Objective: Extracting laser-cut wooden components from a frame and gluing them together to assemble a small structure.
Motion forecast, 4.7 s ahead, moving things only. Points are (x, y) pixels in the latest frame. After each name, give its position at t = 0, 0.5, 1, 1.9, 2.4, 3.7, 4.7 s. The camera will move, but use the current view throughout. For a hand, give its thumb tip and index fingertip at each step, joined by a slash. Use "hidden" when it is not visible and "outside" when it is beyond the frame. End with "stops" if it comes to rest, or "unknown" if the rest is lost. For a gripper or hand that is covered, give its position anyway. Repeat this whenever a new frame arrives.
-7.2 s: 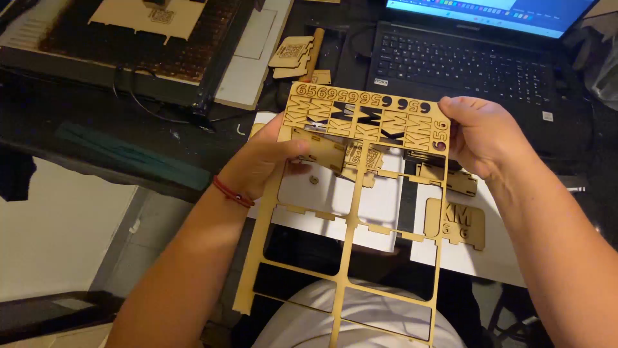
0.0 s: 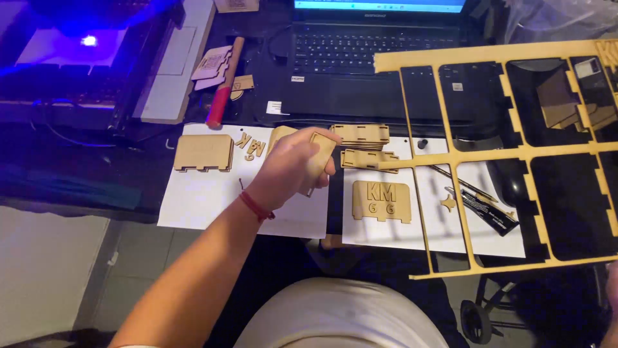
laser-cut wooden frame with KM letters: hidden hidden (506, 159) (348, 104) (340, 107) (332, 107) (332, 107)
slotted rectangular wooden piece: (317, 162) (322, 178) (327, 194) (265, 234) (283, 231) (383, 254) (323, 209)
left hand: (317, 148)/(337, 142) (323, 162)/(341, 152) (315, 172)/(327, 163) (250, 213)/(270, 202) (264, 213)/(282, 202) (374, 264)/(382, 227) (312, 224)/(314, 197)

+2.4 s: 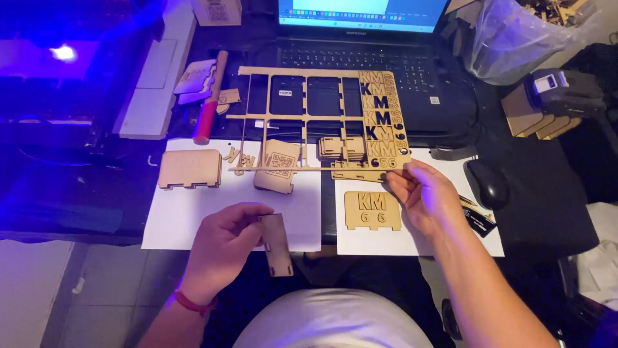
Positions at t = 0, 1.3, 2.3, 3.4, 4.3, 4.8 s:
slotted rectangular wooden piece: (276, 245) (375, 261) (315, 220) (285, 218) (286, 217) (279, 215)
thin dark pencil: (465, 200) (465, 200) hidden (282, 200) (307, 192) (255, 198)
left hand: (257, 228)/(274, 215) (367, 271)/(373, 234) (304, 236)/(304, 208) (277, 230)/(273, 207) (272, 228)/(272, 205) (269, 228)/(259, 208)
right hand: (409, 165)/(407, 165) (382, 248)/(376, 253) (450, 171)/(452, 164) (303, 205)/(304, 199) (327, 201)/(330, 197) (284, 203)/(285, 198)

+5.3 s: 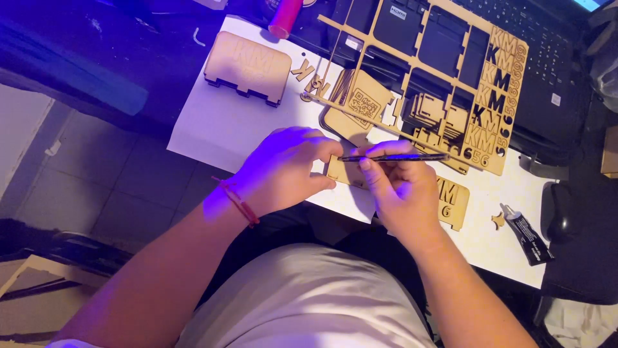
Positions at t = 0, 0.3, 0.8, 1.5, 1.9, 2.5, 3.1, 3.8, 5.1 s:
thin dark pencil: (396, 158) (399, 159) (399, 158) (394, 152) (388, 154) (395, 177) (392, 184) (391, 183) (398, 192)
right hand: (363, 161)/(368, 156) (369, 160)/(372, 157) (370, 160)/(372, 156) (366, 155)/(369, 153) (360, 157)/(365, 155) (365, 176)/(370, 175) (360, 180)/(369, 179) (355, 181)/(363, 179) (362, 184)/(373, 184)

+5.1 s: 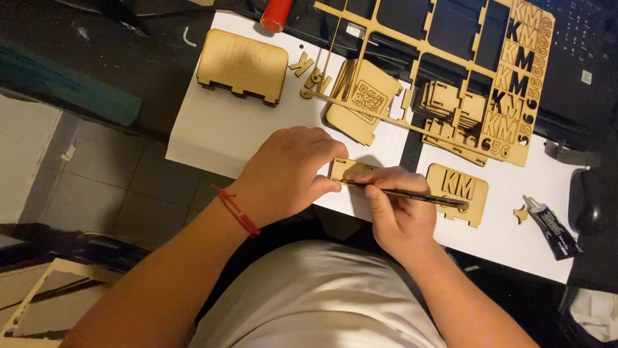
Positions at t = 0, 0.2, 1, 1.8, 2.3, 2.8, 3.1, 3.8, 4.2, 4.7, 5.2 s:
slotted rectangular wooden piece: (355, 171) (361, 170) (366, 174) (400, 175) (406, 187) (417, 192) (466, 197) (471, 252) (505, 299) outside outside
thin dark pencil: (408, 194) (395, 211) (446, 203) (416, 184) (438, 197) (464, 194) (512, 212) (514, 270) (539, 326) hidden hidden
tiny wood scraps: hidden hidden hidden hidden hidden (376, 177) (359, 168) hidden hidden hidden hidden
left hand: (336, 185)/(343, 153) (335, 185)/(343, 154) (342, 181)/(348, 145) (377, 181)/(383, 139) (392, 181)/(409, 144) (352, 164)/(367, 153) (337, 168)/(344, 158) (352, 179)/(357, 182) (468, 199)/(450, 199) outside outside
right hand: (368, 186)/(380, 185) (354, 195)/(366, 194) (411, 191)/(415, 193) (394, 196)/(403, 159) (407, 188)/(391, 204) (428, 189)/(405, 213) (475, 203)/(455, 209) (488, 262)/(448, 262) (527, 310)/(480, 311) outside (597, 304)/(565, 287)

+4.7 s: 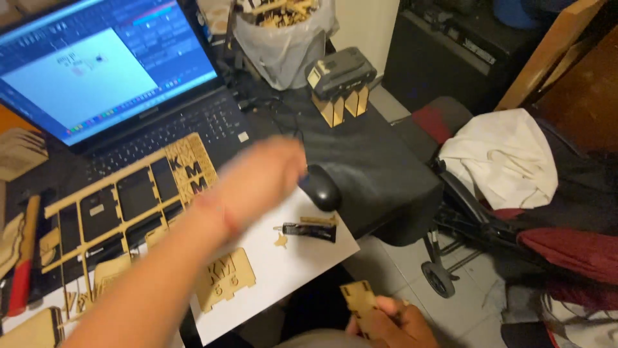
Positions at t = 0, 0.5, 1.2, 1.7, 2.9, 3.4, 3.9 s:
slotted rectangular wooden piece: (362, 307) (396, 295) (237, 317) outside outside outside outside
thin dark pencil: hidden hidden (282, 304) outside outside outside outside
left hand: (292, 165)/(299, 174) (263, 16)/(269, 13) (213, 321)/(223, 315) outside outside outside outside
right hand: (323, 308)/(305, 332) (328, 273)/(312, 277) (252, 315)/(251, 336) outside outside outside outside

